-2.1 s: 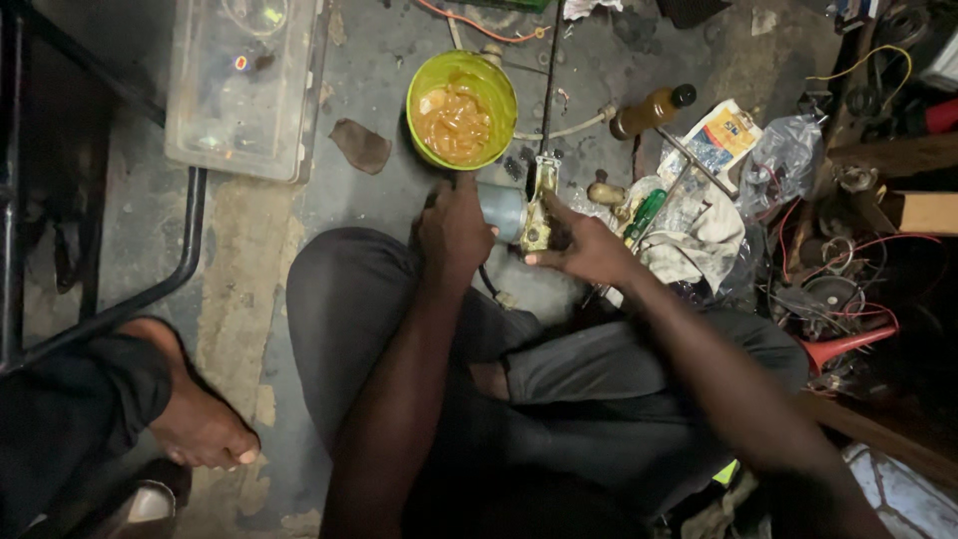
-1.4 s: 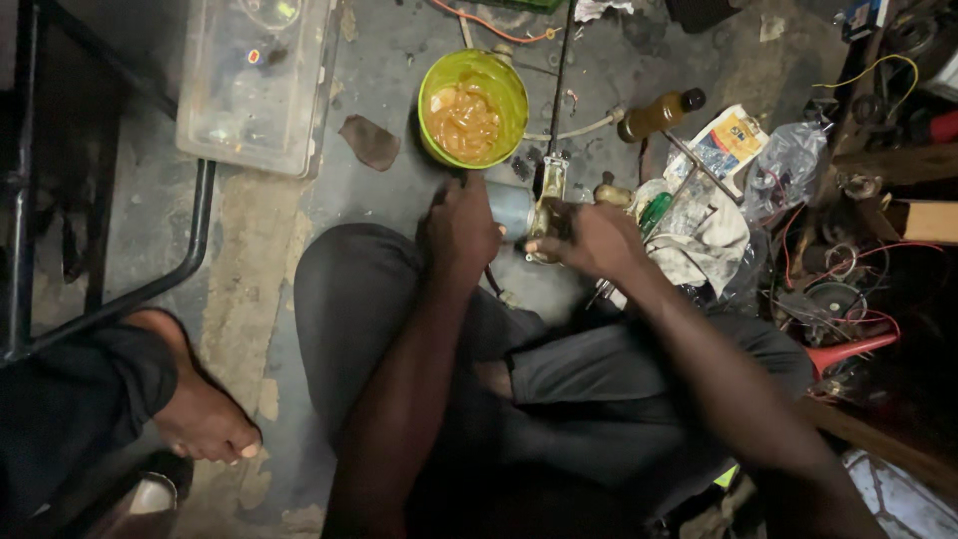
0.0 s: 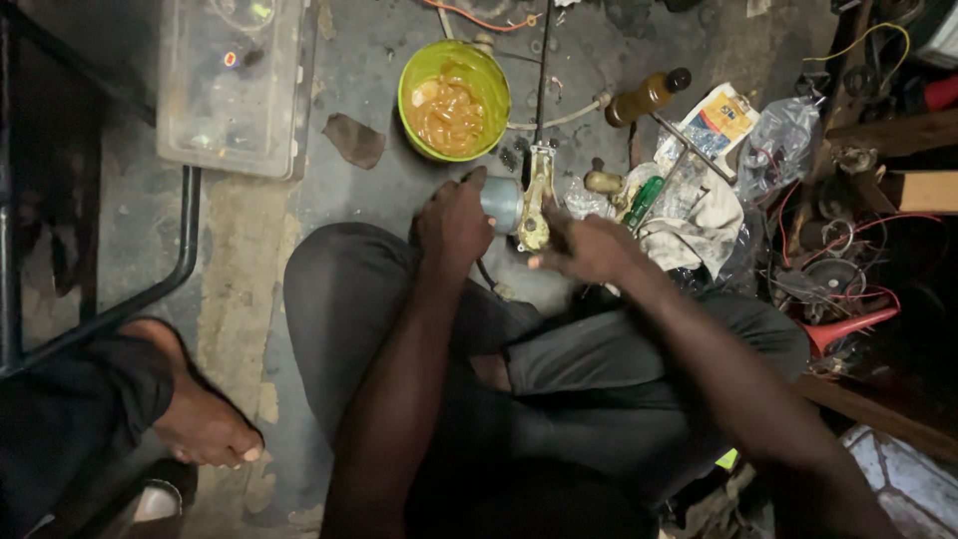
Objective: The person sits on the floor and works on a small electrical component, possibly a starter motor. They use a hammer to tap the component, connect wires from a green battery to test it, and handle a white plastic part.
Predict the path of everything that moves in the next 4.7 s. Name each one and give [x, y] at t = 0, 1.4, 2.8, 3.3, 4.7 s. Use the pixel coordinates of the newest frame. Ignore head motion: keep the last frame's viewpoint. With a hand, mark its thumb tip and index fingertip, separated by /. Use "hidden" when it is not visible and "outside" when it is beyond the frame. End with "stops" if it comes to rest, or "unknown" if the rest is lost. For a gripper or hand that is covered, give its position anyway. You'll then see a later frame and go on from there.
left hand: [491, 221]/[483, 170] [492, 222]/[484, 171] [493, 220]/[483, 168] [487, 216]/[483, 165] [492, 304]/[494, 258]
right hand: [531, 266]/[549, 220] [574, 239]/[559, 185] [580, 197]/[558, 167] [577, 215]/[563, 165] [735, 195]/[609, 213]

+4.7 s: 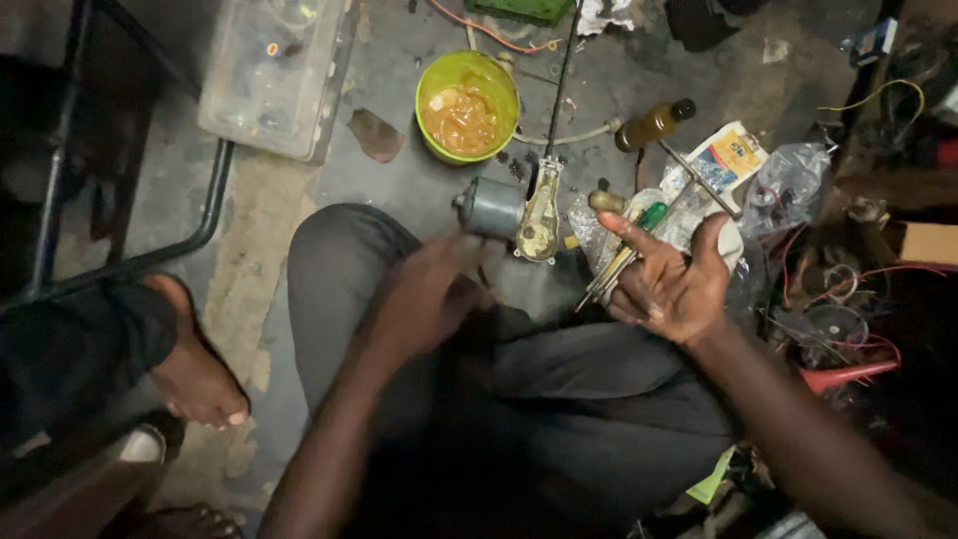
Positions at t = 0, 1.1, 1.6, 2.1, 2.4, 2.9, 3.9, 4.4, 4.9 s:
dark rag: hidden [495, 384] [485, 359] [361, 399] [397, 489] hidden hidden hidden outside
green battery: [518, 9] [518, 9] [518, 9] [518, 9] [518, 9] outside [634, 257] [586, 370] [582, 345]
orange lead wire: [486, 31] [486, 31] [486, 31] [486, 31] [486, 31] [486, 31] [502, 237] [423, 368] [380, 375]
left hand: [485, 293]/[490, 249] [482, 362]/[477, 345] [428, 309]/[461, 300] [325, 365]/[370, 364] [452, 496]/[456, 464] [449, 411]/[457, 377] [450, 296]/[353, 222] [353, 369]/[338, 320] [174, 497]/[161, 443]
right hand: [731, 219]/[607, 223] [481, 460]/[498, 401] [587, 422]/[501, 354] [523, 388]/[506, 326] [573, 184]/[588, 113] [554, 5]/outside [674, 391]/[736, 167] [600, 411]/[579, 313] [560, 381]/[560, 289]

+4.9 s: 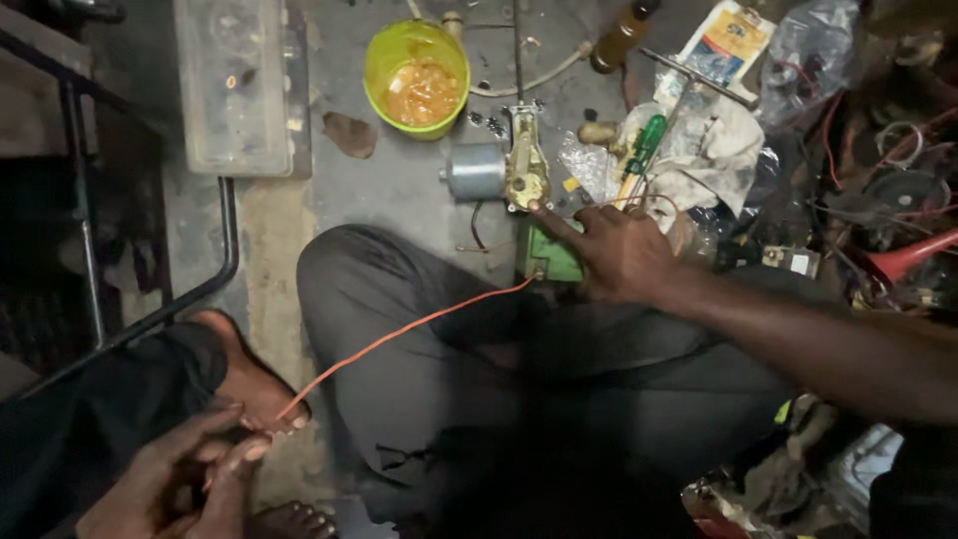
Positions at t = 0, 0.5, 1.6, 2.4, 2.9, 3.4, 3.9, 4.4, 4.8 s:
orange lead wire: [397, 331] [375, 312] [481, 305] stops
brownish orange lead wire: [669, 205] [696, 186] [716, 221] [764, 261] [630, 199] [618, 200] [727, 191] [708, 192] [708, 189]
black cable with white plastic connector: [481, 244] [481, 244] [485, 234] [485, 202] [492, 210] [497, 200] [483, 191] [491, 192] [499, 194]
left hand: [241, 451]/[221, 411] [211, 420]/[204, 407] [483, 251]/[501, 245] [487, 201]/[494, 190] [501, 222]/[486, 176] [496, 207]/[494, 169] [484, 191]/[483, 169] [489, 195]/[493, 167] [489, 195]/[496, 172]
right hand: [565, 298]/[535, 207] [680, 312]/[649, 251] [769, 90]/[769, 93] [837, 98]/[823, 84] [524, 155]/[540, 143] [561, 138]/[556, 133] [536, 176]/[526, 169] [515, 193]/[520, 184] [515, 201]/[527, 193]

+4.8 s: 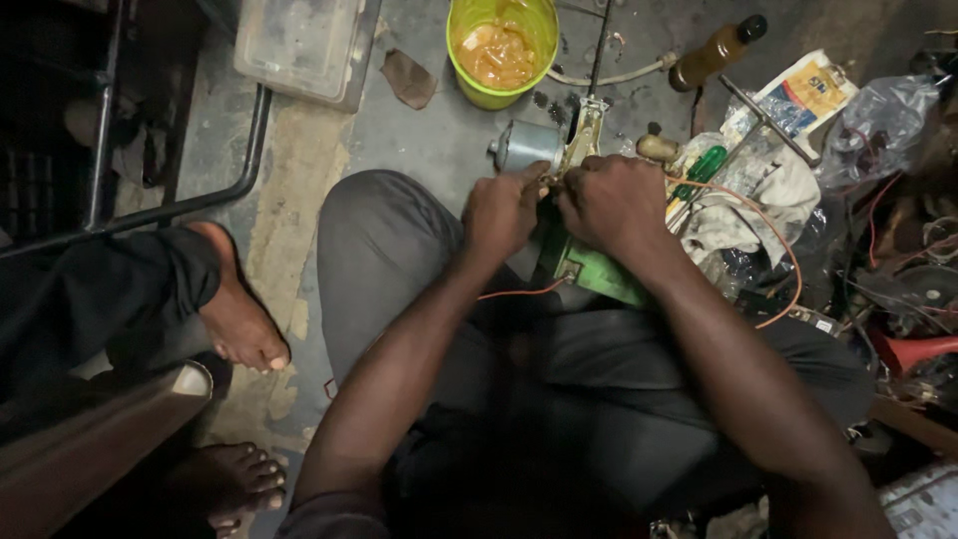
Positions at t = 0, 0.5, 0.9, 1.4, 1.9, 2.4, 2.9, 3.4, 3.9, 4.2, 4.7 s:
orange lead wire: [501, 293] [501, 293] [501, 293] [501, 293] [501, 293] [501, 293] [501, 293] [501, 293] [501, 293] [477, 284] [526, 345]
brownish orange lead wire: [769, 228] [757, 241] [753, 243] [744, 250] [754, 243] [747, 244] [744, 248] [746, 251] [737, 256] [737, 270] [757, 256]
left hand: [533, 184]/[546, 163] [531, 185]/[546, 168] [532, 190]/[544, 176] [530, 186]/[549, 169] [529, 186]/[547, 160] [532, 190]/[551, 165] [527, 192]/[551, 168] [534, 187]/[551, 160] [555, 178]/[563, 165] [555, 189]/[572, 177] [544, 190]/[570, 175]
right hand: [560, 196]/[574, 191] [562, 189]/[563, 176] [553, 188]/[562, 180] [553, 185]/[559, 177] [563, 184]/[562, 171] [561, 177]/[570, 176] [552, 178]/[563, 178] [574, 175]/[575, 154] [486, 398]/[452, 371] [358, 425]/[349, 400] [510, 442]/[493, 416]

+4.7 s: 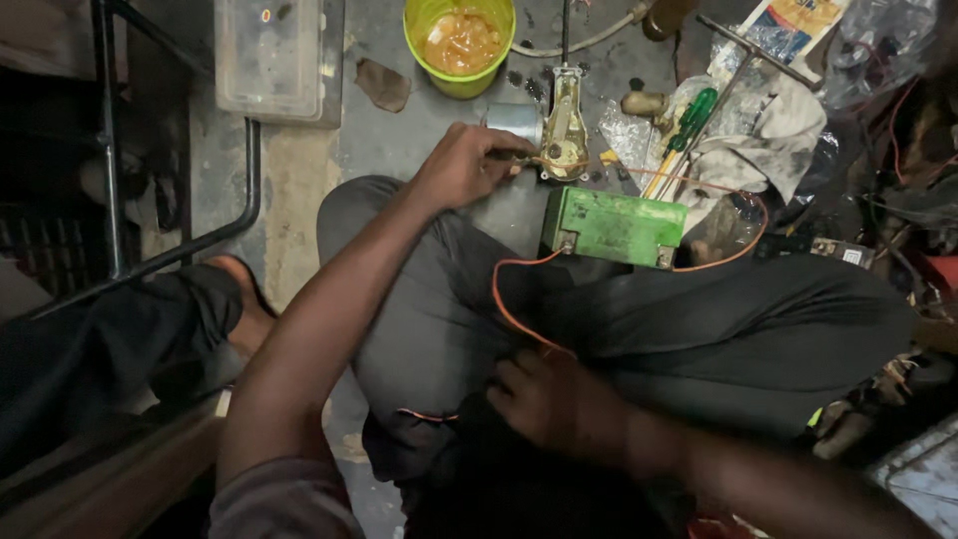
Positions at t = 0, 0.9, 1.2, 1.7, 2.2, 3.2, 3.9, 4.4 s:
orange lead wire: [512, 320] [718, 248] [717, 254] [705, 109] [658, 109] stops
brownish orange lead wire: [737, 190] [740, 181] [737, 172] [757, 175] [748, 174] stops
left hand: [509, 166]/[532, 147] [508, 177]/[547, 163] [510, 177]/[542, 163] [511, 171]/[536, 158] stops
right hand: [511, 417]/[492, 394] [573, 308]/[566, 288] [566, 263]/[559, 246] [586, 177]/[576, 154] [546, 166]/[545, 151] [546, 169]/[544, 160] stops

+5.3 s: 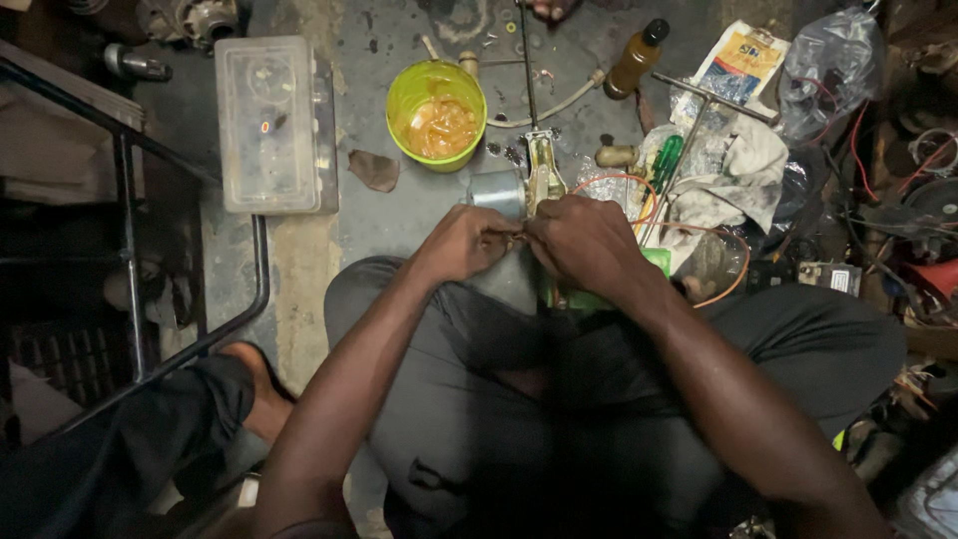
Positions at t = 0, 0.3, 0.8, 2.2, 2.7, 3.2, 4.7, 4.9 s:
brownish orange lead wire: [723, 232] [720, 233] [717, 239] [710, 239] [713, 237] [723, 251] [737, 241] [738, 242]

